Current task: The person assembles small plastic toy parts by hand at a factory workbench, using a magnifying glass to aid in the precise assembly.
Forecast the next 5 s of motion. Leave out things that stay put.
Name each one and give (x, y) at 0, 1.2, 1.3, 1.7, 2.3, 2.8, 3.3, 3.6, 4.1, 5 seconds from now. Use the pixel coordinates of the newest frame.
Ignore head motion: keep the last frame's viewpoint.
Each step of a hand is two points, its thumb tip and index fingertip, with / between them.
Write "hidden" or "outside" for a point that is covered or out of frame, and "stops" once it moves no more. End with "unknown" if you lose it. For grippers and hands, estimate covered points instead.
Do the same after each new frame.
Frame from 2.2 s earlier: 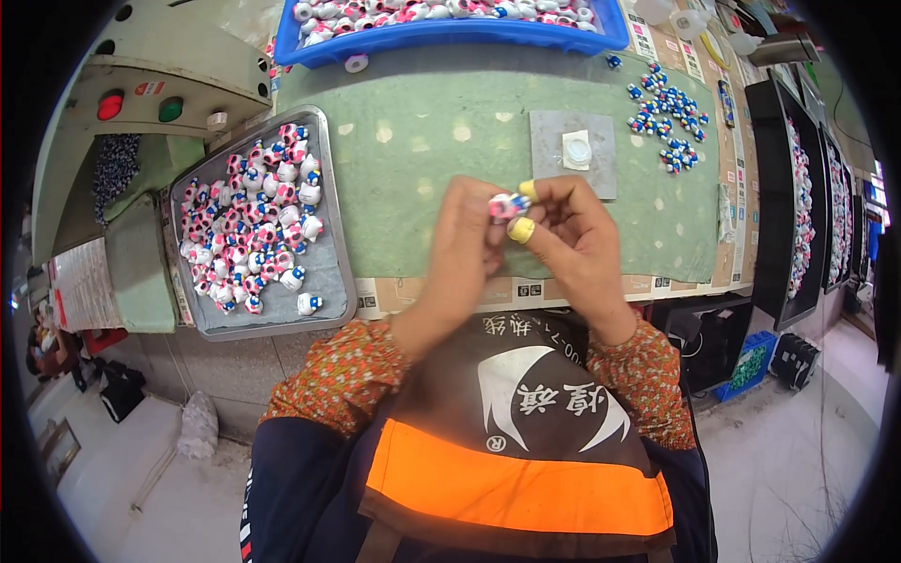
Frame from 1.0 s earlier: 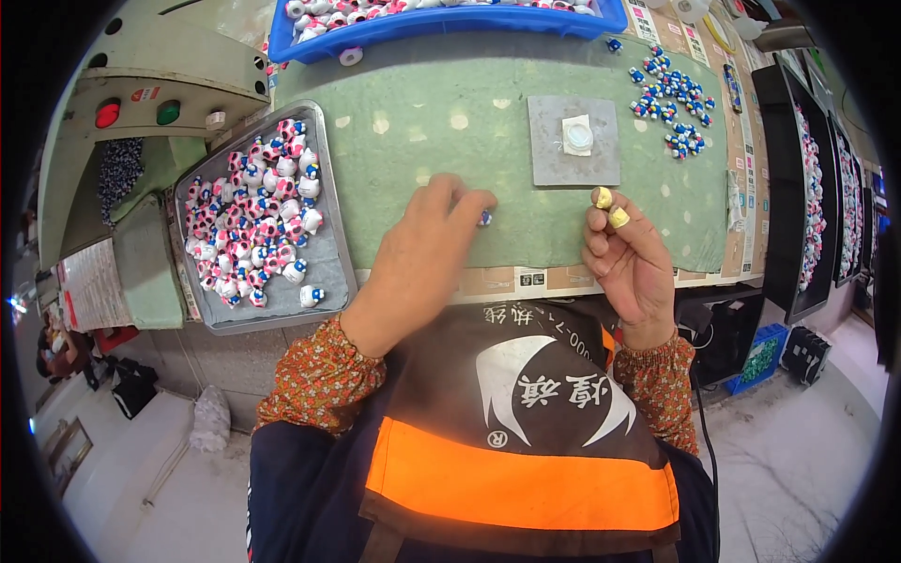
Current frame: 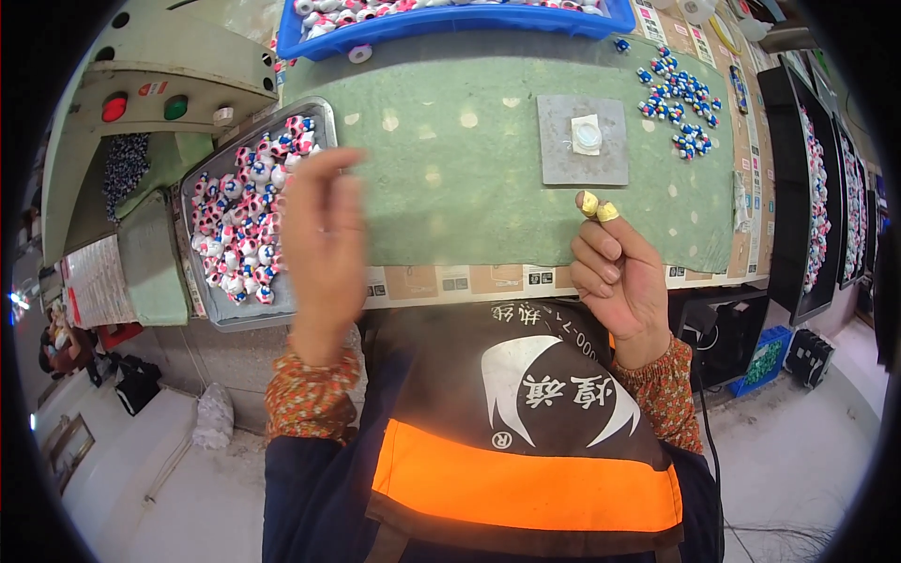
left hand: (352, 181)/(348, 155) (517, 242)/(537, 221) (519, 248)/(538, 228) (526, 273)/(536, 250) (474, 274)/(491, 248) (466, 283)/(480, 261) (497, 305)/(502, 282) (492, 294)/(505, 273) (508, 289)/(523, 267) (528, 266)/(535, 240)
right hand: (609, 208)/(580, 201) (567, 240)/(554, 248) (564, 243)/(553, 251) (556, 263)/(549, 271) (537, 269)/(516, 277) (533, 275)/(509, 276) (531, 293)/(506, 298) (539, 288)/(514, 289) (553, 282)/(532, 282) (615, 223)/(604, 206)

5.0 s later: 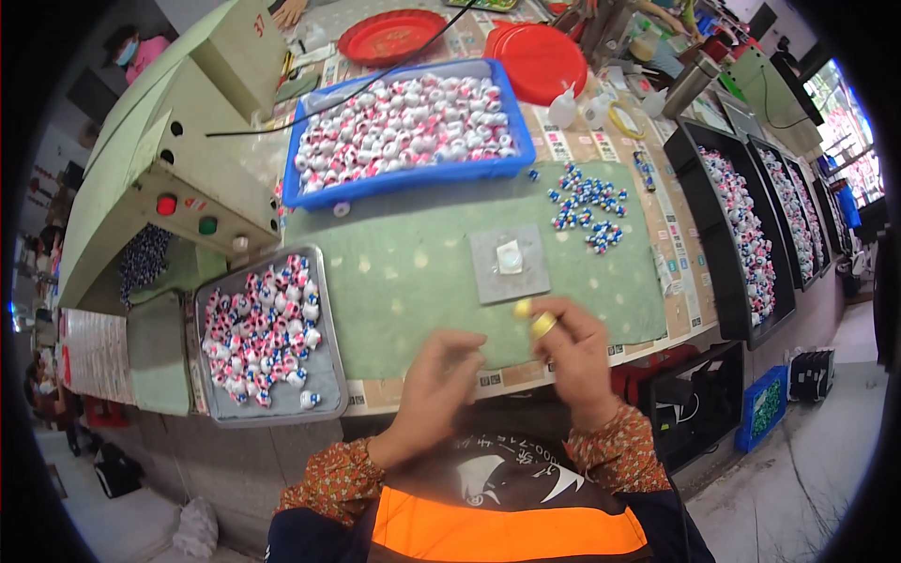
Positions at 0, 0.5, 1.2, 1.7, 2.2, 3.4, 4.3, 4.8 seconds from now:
yellow tape roll: (625, 121) (625, 120) (623, 158) (598, 231) (596, 243) (598, 263) (598, 270) (604, 286)
left hand: (475, 366)/(479, 345) (434, 344)/(443, 335) (535, 242)/(542, 213) (553, 255)/(553, 230) (548, 263)/(552, 251) (548, 283)/(556, 267) (555, 293)/(551, 281) (514, 233)/(499, 242)
right hand: (540, 318)/(529, 307) (645, 145)/(645, 132) (630, 194)/(633, 182) (591, 291)/(589, 266) (592, 304)/(586, 280) (596, 314)/(591, 291) (592, 314)/(588, 291) (594, 323)/(594, 305)

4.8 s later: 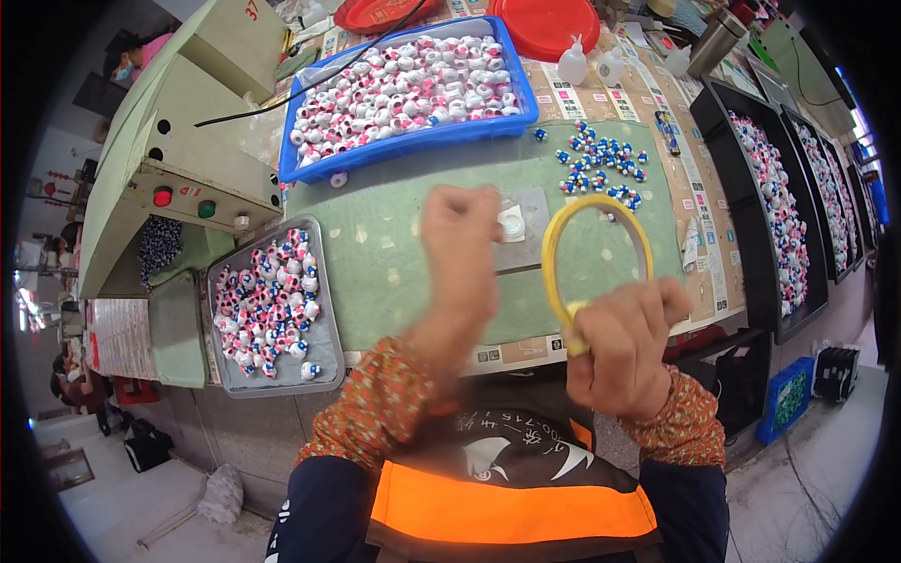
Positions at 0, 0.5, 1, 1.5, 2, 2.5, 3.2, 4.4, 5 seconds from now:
yellow tape roll: (597, 267) (660, 89) (662, 107) stops
left hand: (508, 202)/(492, 212) (513, 236)/(517, 229) (510, 278)/(532, 261) (523, 292)/(546, 291) (510, 287)/(522, 295) (525, 282)/(518, 276) (524, 291)/(539, 279) (513, 326)/(510, 300) (481, 310)/(499, 289)
right hand: (595, 306)/(592, 287) (664, 106)/(662, 91) (622, 238)/(570, 231) (581, 290)/(537, 275) (574, 297)/(532, 278) (581, 305)/(539, 280) (594, 304)/(536, 290) (571, 304)/(510, 312) (570, 288)/(502, 299)

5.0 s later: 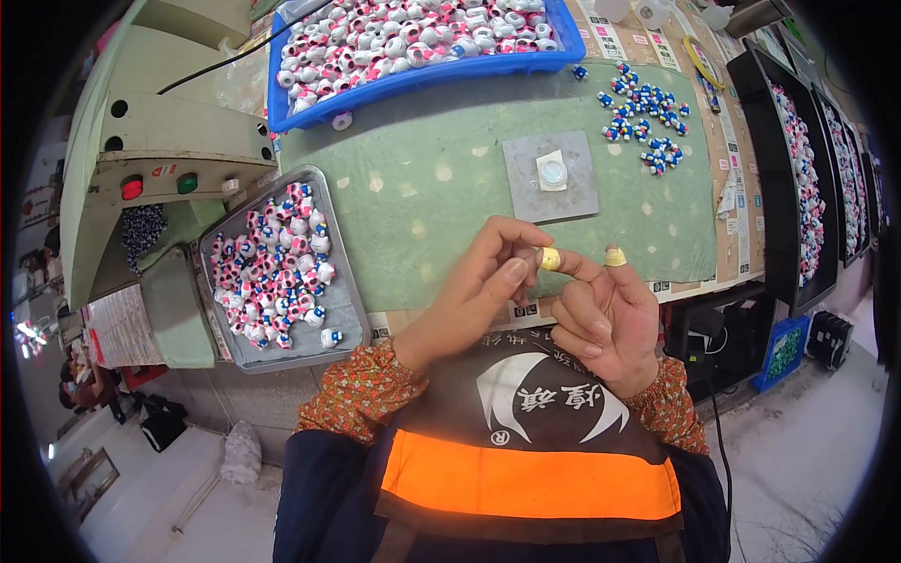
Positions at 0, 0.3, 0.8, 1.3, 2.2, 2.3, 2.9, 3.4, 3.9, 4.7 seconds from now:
white and pink toy head: (341, 121) (341, 121) (341, 121) (341, 121) (341, 121) (355, 115) (372, 126) (399, 162) (456, 225) (466, 223)
small blue toy body: hidden hidden hidden hidden (645, 184) (645, 187) (648, 197) (618, 183) (580, 173) (555, 191)
left hand: (528, 271)/(543, 245) (537, 266)/(533, 245) (500, 224)/(513, 225) (377, 193)/(394, 189) (363, 123)/(349, 128) (368, 122)/(355, 124) (389, 123)/(373, 120) (421, 167)/(407, 155) (480, 231)/(494, 207) (472, 214)/(508, 204)
right hand: (615, 247)/(547, 257) (604, 251)/(537, 259) (648, 216)/(648, 200) (666, 177)/(670, 165) (650, 193)/(648, 169) (652, 198)/(649, 174) (655, 208)/(654, 185) (624, 191)/(625, 183) (586, 175)/(585, 167) (562, 196)/(564, 184)

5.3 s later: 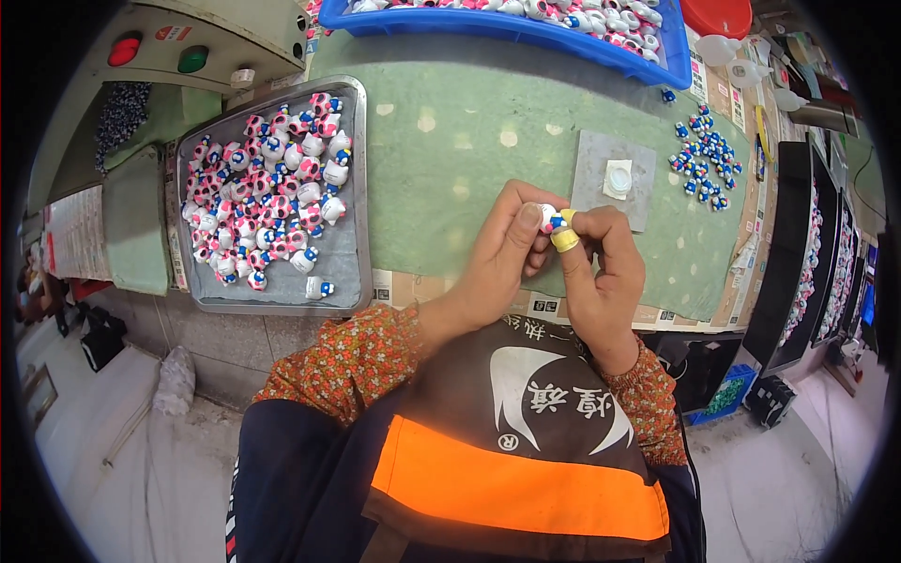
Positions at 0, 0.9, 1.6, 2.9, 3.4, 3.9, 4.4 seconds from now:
white and pink toy head: (545, 218) (548, 225) (548, 241) (231, 156) hidden hidden hidden
small blue toy body: (558, 221) (559, 218) (555, 240) hidden hidden hidden hidden
small white plastic glue bottle: (743, 73) (743, 73) (743, 73) (743, 73) (743, 73) (740, 76) (716, 174)
left hand: (533, 206)/(560, 215) (535, 202)/(545, 218) (536, 235)/(548, 223) (237, 169)/(231, 150) (248, 175)/(255, 151) (282, 175)/(294, 148) (321, 170)/(337, 146)
right hand: (562, 237)/(569, 227) (584, 219)/(582, 223) (559, 251)/(567, 246) (700, 201)/(703, 185) (744, 121)/(759, 111) (729, 77)/(745, 76) (705, 191)/(714, 162)

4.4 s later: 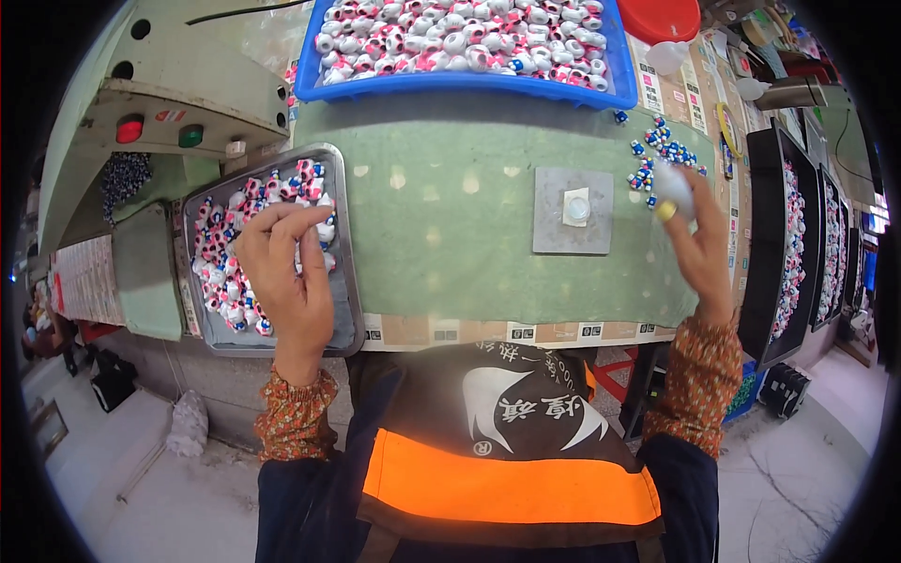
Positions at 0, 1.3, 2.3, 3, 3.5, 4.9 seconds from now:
small white plastic glue bottle: (673, 186) (665, 215) (703, 70) stops
handful of white and pink toy heads: hidden hidden hidden hidden (478, 14) (430, 154)
left hand: (311, 232)/(322, 211) (331, 241)/(341, 221) (381, 95)/(366, 43) (495, 42)/(422, 21) (487, 10)/(436, 10) (414, 135)/(410, 124)
right hand: (666, 204)/(674, 173) (651, 230)/(655, 200) (710, 82)/(732, 72) (489, 69)/(500, 7) (477, 38)/outside (431, 164)/(438, 127)

